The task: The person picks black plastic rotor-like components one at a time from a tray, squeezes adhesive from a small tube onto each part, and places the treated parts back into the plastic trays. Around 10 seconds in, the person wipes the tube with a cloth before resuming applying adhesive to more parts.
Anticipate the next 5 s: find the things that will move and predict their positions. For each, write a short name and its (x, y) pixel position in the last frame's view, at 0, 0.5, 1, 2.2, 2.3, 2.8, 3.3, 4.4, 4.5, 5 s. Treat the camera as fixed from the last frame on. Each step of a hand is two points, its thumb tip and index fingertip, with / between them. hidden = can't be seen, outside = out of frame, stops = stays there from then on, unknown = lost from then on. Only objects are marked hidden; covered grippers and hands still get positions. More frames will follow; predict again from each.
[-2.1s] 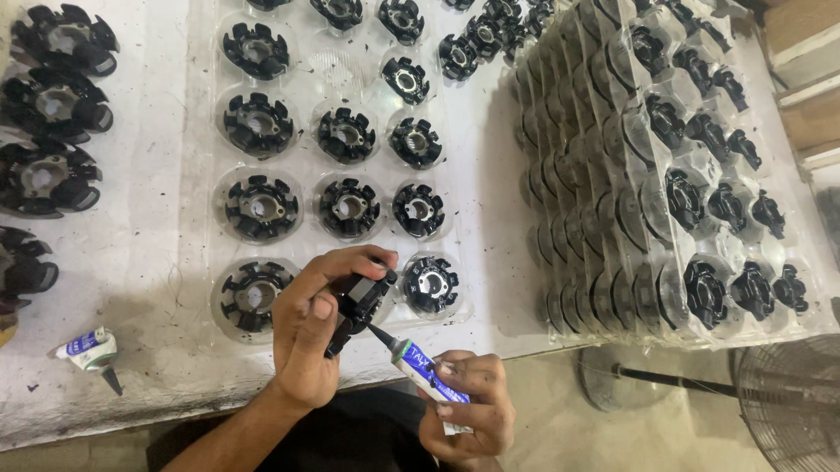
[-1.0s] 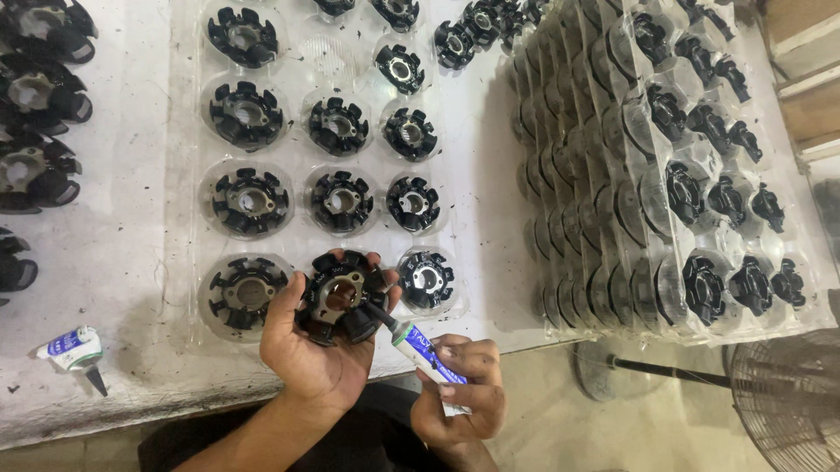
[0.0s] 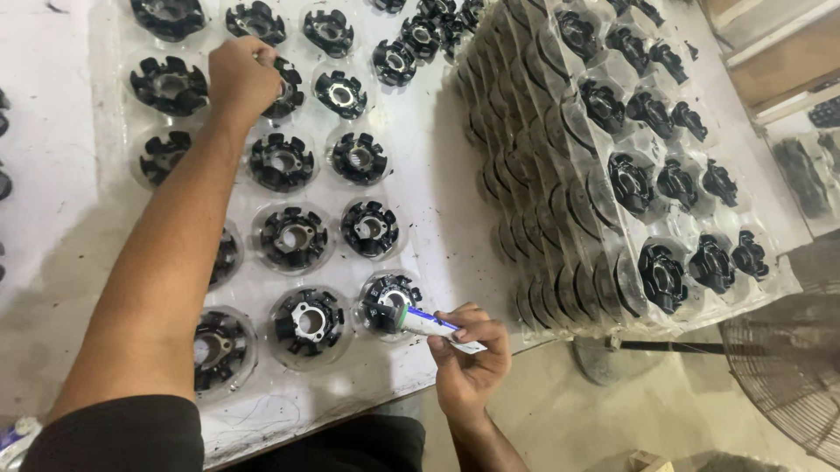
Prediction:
blue and white adhesive tube: (429, 324) (471, 289) (437, 253) (375, 314) (373, 312) (380, 314) (390, 316) (393, 312) (427, 309) (475, 297)
black rotor-like component: (358, 157) (363, 160) (267, 191) (244, 302) (244, 302) (245, 304) (263, 287) (267, 270) (278, 237) (362, 153)
left hand: (275, 30)/(269, 35) (372, 181)/(361, 158) (205, 190)/(244, 153) (231, 272)/(292, 227) (228, 268)/(290, 222) (224, 264)/(285, 218) (208, 255)/(260, 219) (210, 231)/(268, 215) (235, 198)/(284, 191) (374, 126)/(371, 119)
right hand: (432, 337)/(461, 338) (481, 305)/(501, 303) (439, 271)/(466, 259) (393, 327)/(405, 344) (391, 326)/(405, 342) (390, 321)/(408, 340) (393, 321)/(428, 344) (395, 320)/(426, 337) (424, 317)/(459, 332) (472, 309)/(502, 319)

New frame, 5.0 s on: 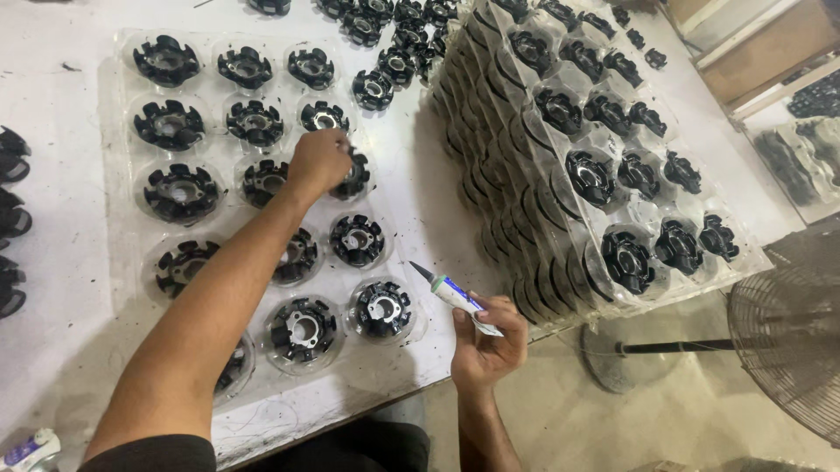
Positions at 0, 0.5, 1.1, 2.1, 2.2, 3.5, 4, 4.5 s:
blue and white adhesive tube: (457, 298) (461, 312) (466, 287) (380, 339) (379, 342) (376, 348) (380, 348) (397, 356)
black rotor-like component: (324, 119) (326, 118) (353, 172) (250, 290) (250, 302) (252, 304) (254, 305) (278, 296)
left hand: (356, 150)/(353, 143) (355, 129)/(318, 124) (369, 184)/(339, 189) (223, 294)/(270, 239) (233, 309)/(278, 255) (240, 294)/(291, 256) (236, 286)/(288, 252) (235, 277)/(281, 254)
right hand: (455, 309)/(483, 316) (459, 324)/(483, 329) (468, 303)/(493, 308) (375, 344)/(408, 359) (375, 348)/(408, 364) (384, 354)/(399, 372) (385, 351)/(403, 370) (394, 362)/(427, 375)

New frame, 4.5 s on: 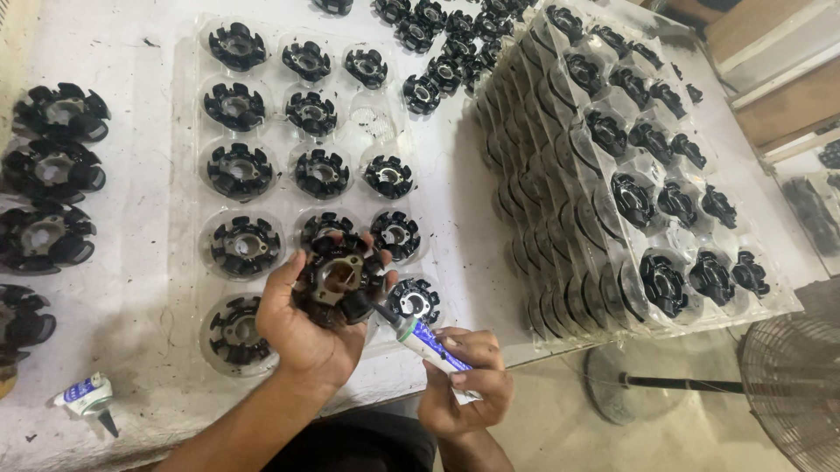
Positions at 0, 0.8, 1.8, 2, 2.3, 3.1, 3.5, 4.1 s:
blue and white adhesive tube: (432, 350) (439, 341) (415, 333) (412, 330) (414, 325) (474, 327) (463, 332) (460, 331)
black rotor-like component: (340, 277) (341, 277) (333, 275) (332, 275) (320, 272) (302, 177) (379, 121) (378, 122)
left hand: (292, 256)/(334, 240) (294, 255)/(337, 240) (284, 253)/(330, 239) (283, 253)/(329, 238) (273, 252)/(319, 237) (277, 140)/(299, 145) (371, 80)/(372, 79) (343, 146)/(350, 137)
right hand: (428, 356)/(461, 372) (430, 340)/(463, 363) (413, 334)/(434, 355) (412, 335)/(432, 355) (412, 333)/(442, 347) (478, 335)/(491, 336) (464, 344)/(480, 349) (462, 340)/(476, 346)

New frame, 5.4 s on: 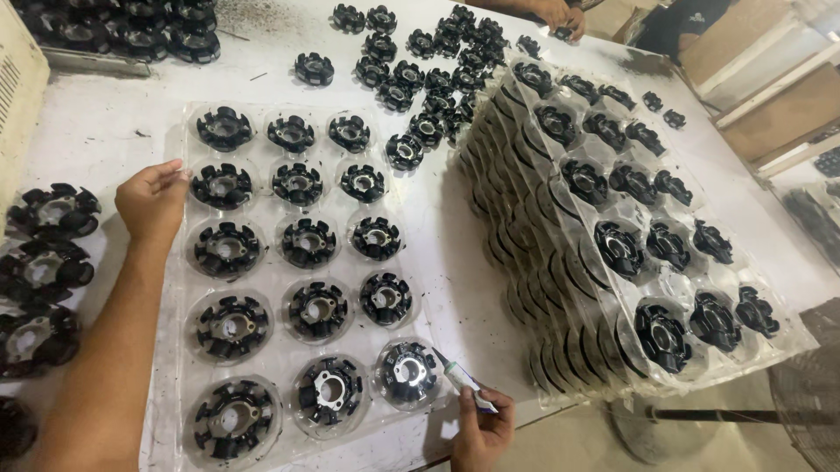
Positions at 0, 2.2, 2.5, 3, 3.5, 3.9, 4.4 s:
blue and white adhesive tube: (463, 380) (485, 391) (480, 381) (407, 357) (389, 303) stops
black rotor-like component: (224, 128) (270, 148) (300, 288) (268, 321) (302, 254) (316, 256) (319, 260)
left hand: (191, 158)/(183, 143) (293, 144)/(274, 138) (295, 309)/(271, 262) (227, 297)/(271, 261) (283, 233)/(313, 210) (301, 242)/(329, 217) (308, 242)/(334, 223)
right hand: (466, 394)/(481, 395) (488, 404)/(505, 406) (482, 393)/(500, 394) (406, 372)/(433, 379) (385, 314)/(414, 323) (393, 314)/(423, 329) (390, 315)/(416, 331)

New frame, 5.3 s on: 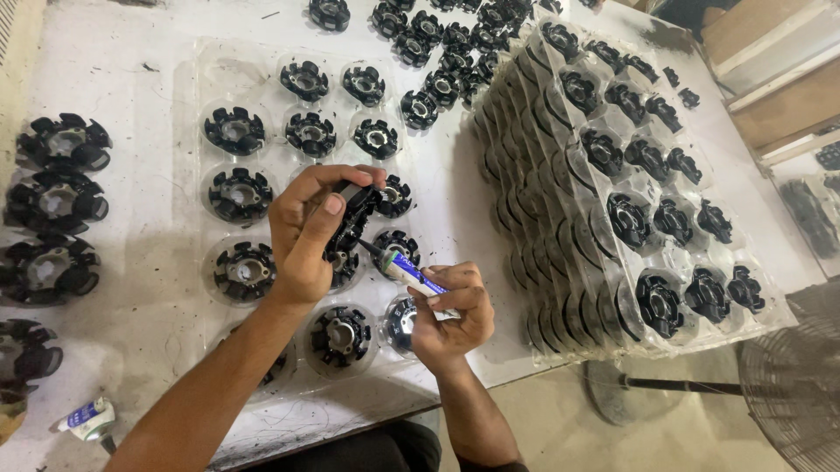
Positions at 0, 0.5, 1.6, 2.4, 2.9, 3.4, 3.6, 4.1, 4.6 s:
blue and white adhesive tube: (413, 277) (421, 280) (409, 325) (409, 329) (507, 311) (489, 339) (486, 342) (484, 343) (479, 337)
black rotor-like component: (349, 218) (338, 228) (318, 283) (317, 281) (265, 187) (205, 46) (242, 68) stops
left hand: (335, 200)/(362, 180) (288, 200)/(329, 180) (273, 266)/(314, 243) (277, 262)/(316, 242) (224, 150)/(261, 149) outside (226, 26)/(238, 16) (306, 65)/(295, 50) (347, 88)/(303, 62)
right hand: (411, 282)/(439, 302) (419, 288)/(451, 305) (404, 328)/(436, 351) (402, 332)/(432, 353) (515, 319)/(528, 320) (490, 351)/(501, 355) (488, 353)/(500, 358) (485, 353)/(496, 360) (481, 347)/(492, 352)

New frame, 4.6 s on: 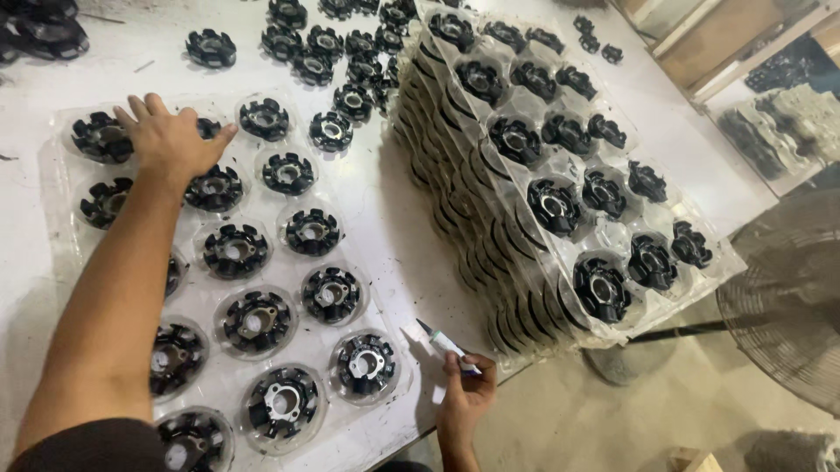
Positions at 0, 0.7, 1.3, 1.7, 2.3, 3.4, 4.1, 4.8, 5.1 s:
blue and white adhesive tube: (448, 347) (419, 350) (347, 375) (343, 400) (339, 412) (358, 414) (358, 414) (374, 408) (423, 353)
black rotor-like component: (194, 128) (182, 362) (215, 366) (207, 380) (216, 392) (232, 386) (250, 383) (239, 381) (206, 381)
left hand: (244, 127)/(191, 109) (115, 418)/(173, 322) (193, 374)/(226, 325) (204, 400)/(243, 345) (210, 401)/(245, 351) (171, 392)/(222, 343) (198, 378)/(244, 340) (178, 374)/(235, 337) (147, 367)/(200, 341)
right hand: (451, 357)/(464, 360) (422, 373)/(446, 365) (346, 384)/(379, 387) (337, 404)/(369, 418) (348, 413)/(362, 434) (358, 412)/(388, 434) (362, 414)/(384, 439) (369, 415)/(400, 428) (425, 363)/(445, 365)

